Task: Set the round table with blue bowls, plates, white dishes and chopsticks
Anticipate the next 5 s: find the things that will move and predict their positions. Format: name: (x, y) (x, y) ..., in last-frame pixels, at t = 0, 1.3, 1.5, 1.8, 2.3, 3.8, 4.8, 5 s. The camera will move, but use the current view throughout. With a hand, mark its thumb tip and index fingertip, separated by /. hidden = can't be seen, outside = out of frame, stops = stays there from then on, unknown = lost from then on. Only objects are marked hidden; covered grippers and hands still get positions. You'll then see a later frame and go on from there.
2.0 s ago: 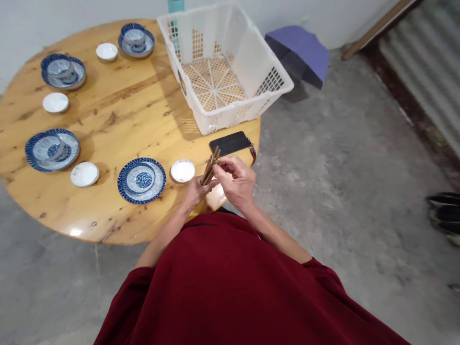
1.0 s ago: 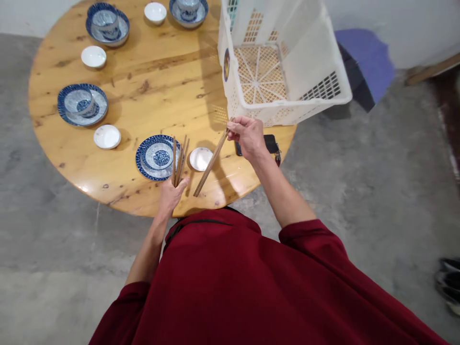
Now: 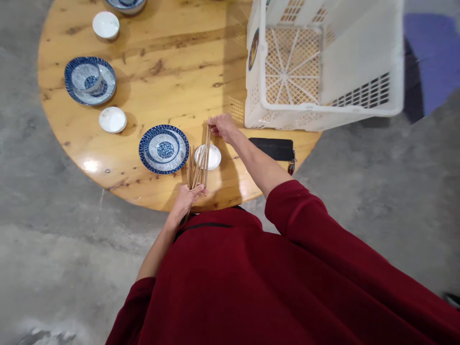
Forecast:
bunch of wooden chopsticks: (193, 182) (187, 179) (188, 178) (182, 180) (173, 179) (156, 190) (153, 191) (153, 192)
left hand: (205, 185)/(204, 189) (199, 184)/(200, 190) (200, 183)/(200, 187) (195, 182)/(197, 185) (186, 179)/(189, 185) (182, 192)/(173, 192) (180, 194)/(171, 195) (179, 195)/(177, 194)
right hand: (208, 123)/(212, 124) (213, 129)/(215, 134) (211, 132)/(215, 137) (214, 129)/(219, 136) (208, 149)/(211, 155) (140, 200)/(131, 194) (140, 196)/(130, 198) (135, 196)/(127, 197)

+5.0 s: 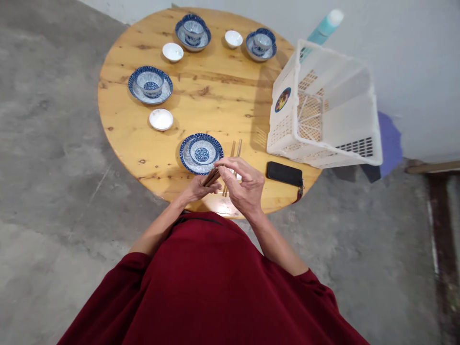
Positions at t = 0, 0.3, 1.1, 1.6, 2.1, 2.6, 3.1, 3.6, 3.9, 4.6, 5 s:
bunch of wooden chopsticks: (211, 176) (211, 180) (207, 197) (219, 208) (216, 215) (175, 211) (123, 199) (114, 167) (128, 145) (131, 120) (131, 120)
pair of wooden chopsticks: hidden (261, 162) (237, 183) (242, 196) (240, 195) (202, 190) (161, 186) (160, 160) (160, 136) (167, 121) (166, 122)
left hand: (223, 188)/(215, 189) (222, 189)/(215, 195) (221, 207)/(210, 217) (236, 215)/(227, 224) (236, 221)/(228, 229) (193, 219)/(189, 227) (137, 210)/(145, 216) (126, 177)/(129, 189) (133, 156)/(132, 168) (140, 125)/(139, 133) (138, 125)/(137, 133)
right hand: (222, 168)/(212, 169) (331, 142)/(306, 140) (270, 154)/(263, 159) (284, 161)/(273, 162) (272, 176)/(259, 175) (221, 169)/(214, 168) (169, 166)/(172, 167) (170, 139)/(171, 144) (170, 121)/(170, 123) (181, 112)/(180, 113) (180, 113)/(179, 115)

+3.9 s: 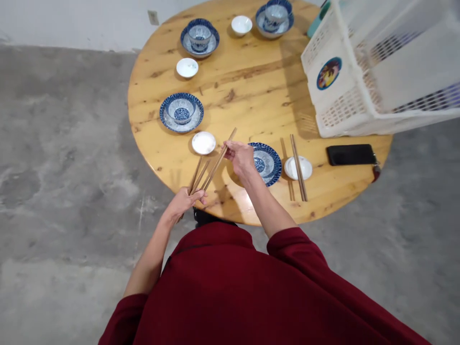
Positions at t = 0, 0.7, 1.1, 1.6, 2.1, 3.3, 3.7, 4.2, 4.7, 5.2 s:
bunch of wooden chopsticks: (195, 182) (179, 154) (179, 154) (177, 156) (179, 156) (163, 158) (150, 151) (101, 154) (62, 147) (97, 92)
pair of wooden chopsticks: (218, 161) (209, 140) (208, 141) (206, 143) (207, 142) (203, 148) stops
left hand: (208, 193)/(206, 203) (191, 156)/(190, 163) (189, 156)/(188, 163) (187, 159)/(186, 167) (187, 159)/(185, 168) (173, 161)/(175, 168) (165, 163)/(163, 177) (120, 168)/(121, 179) unknown
right hand: (225, 143)/(226, 145) (219, 126)/(220, 128) (218, 127)/(219, 130) (213, 128)/(216, 132) (215, 128)/(215, 131) (191, 143)/(190, 145) (141, 145)/(143, 151) (73, 153)/(86, 157) (55, 146)/(65, 155) (81, 77)/(84, 84)

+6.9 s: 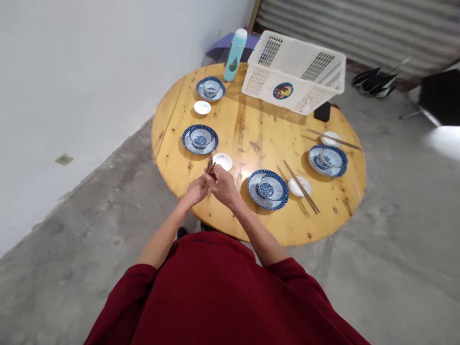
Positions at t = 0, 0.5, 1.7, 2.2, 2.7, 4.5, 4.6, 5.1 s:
bunch of wooden chopsticks: (209, 170) (209, 170) (207, 173) (199, 167) (202, 177) (200, 164) (193, 163) (202, 170)
pair of wooden chopsticks: hidden hidden hidden (233, 158) (225, 163) (223, 159) stops
left hand: (208, 182)/(209, 181) (210, 181)/(212, 184) (213, 182)/(215, 183) (206, 173)/(208, 177) (213, 175)/(213, 187) (204, 168)/(204, 176) (198, 167)/(198, 175) (209, 173)/(206, 184)
right hand: (205, 175)/(211, 178) (205, 176)/(207, 177) (213, 166)/(211, 171) (245, 138)/(246, 140) (236, 150)/(238, 148) (241, 143)/(243, 146) (245, 143)/(246, 147) (210, 163)/(208, 163)

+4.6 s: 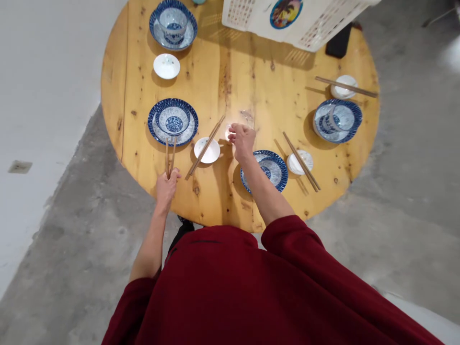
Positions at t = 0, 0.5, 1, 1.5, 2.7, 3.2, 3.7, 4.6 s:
bunch of wooden chopsticks: (169, 165) (179, 181) (181, 186) (178, 189) (117, 200) (99, 150) (110, 109) (139, 64)
left hand: (176, 170)/(179, 178) (189, 184)/(188, 197) (190, 189)/(189, 198) (186, 191)/(186, 197) (115, 229)/(128, 229) (89, 175)/(102, 183) (88, 126)/(98, 140) (110, 62)/(107, 73)
right hand: (231, 124)/(232, 129) (187, 177)/(185, 174) (176, 201)/(178, 206) (170, 205)/(175, 210) (103, 195)/(118, 199) (86, 134)/(98, 146) (108, 90)/(117, 102) (164, 64)/(163, 65)

